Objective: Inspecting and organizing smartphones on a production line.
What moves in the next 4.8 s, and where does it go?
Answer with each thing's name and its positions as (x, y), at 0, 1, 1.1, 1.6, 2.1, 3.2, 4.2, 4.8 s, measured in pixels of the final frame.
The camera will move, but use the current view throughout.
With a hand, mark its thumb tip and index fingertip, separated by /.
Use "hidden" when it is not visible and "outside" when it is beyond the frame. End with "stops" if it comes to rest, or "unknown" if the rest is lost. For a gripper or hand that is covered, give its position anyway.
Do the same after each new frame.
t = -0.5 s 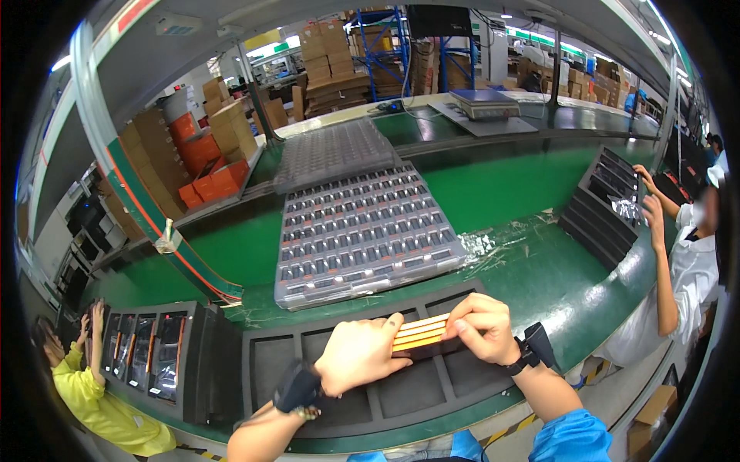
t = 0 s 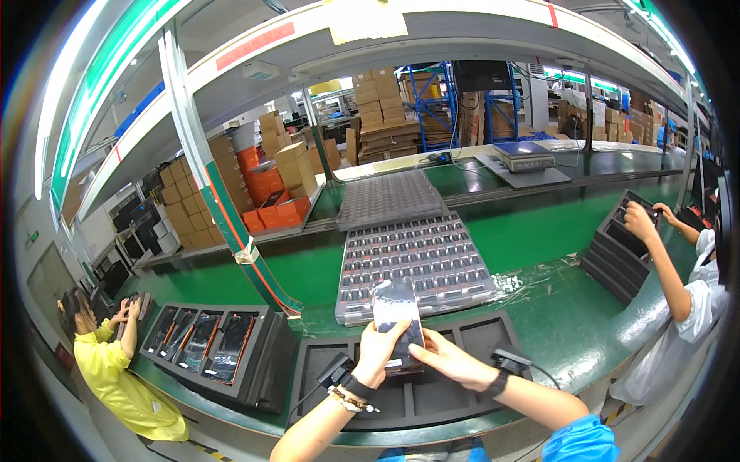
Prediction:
stack of orange-edged smartphones: (397, 318) (434, 364) (435, 364) (480, 357) (491, 351) (623, 413) (549, 267) (549, 267)
black foam four-slot tray: (407, 379) (407, 379) (407, 379) (407, 379) (407, 379) (562, 380) (554, 313) (567, 313)
black foam four-slot tray: (202, 342) (202, 342) (202, 342) (202, 342) (202, 342) (202, 342) (192, 347) (330, 390)
orange-edged smartphone in plastic film: (230, 345) (230, 345) (230, 345) (230, 345) (230, 345) (230, 345) (232, 345) (258, 377)
orange-edged smartphone in plastic film: (199, 341) (199, 341) (199, 341) (199, 341) (199, 341) (199, 341) (197, 345) (311, 387)
left hand: (409, 320)/(403, 319) (373, 368)/(368, 369) (357, 370)/(351, 368) (318, 378)/(308, 361) (343, 432)/(336, 409) (512, 417)/(516, 388) (268, 387)/(242, 376) (395, 434)/(393, 430)
right hand: (415, 347)/(416, 327) (434, 378)/(448, 362) (441, 378)/(453, 362) (479, 375)/(494, 340) (474, 393)/(475, 363) (631, 438)/(633, 417) (555, 369)/(579, 348) (491, 374)/(483, 375)

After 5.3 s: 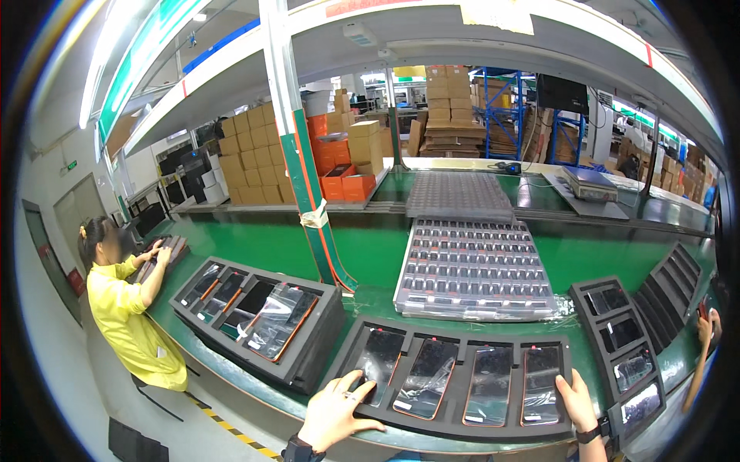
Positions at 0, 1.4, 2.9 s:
orange-edged smartphone in plastic film: (377, 364) (426, 369) (491, 373)
orange-edged smartphone in plastic film: (427, 378) hidden (498, 374)
left hand: (382, 420)/(374, 381) (422, 366)/(406, 345) (483, 378)/(470, 355)
right hand: (559, 380)/(559, 373) (556, 315)/(552, 336) (546, 323)/(541, 343)

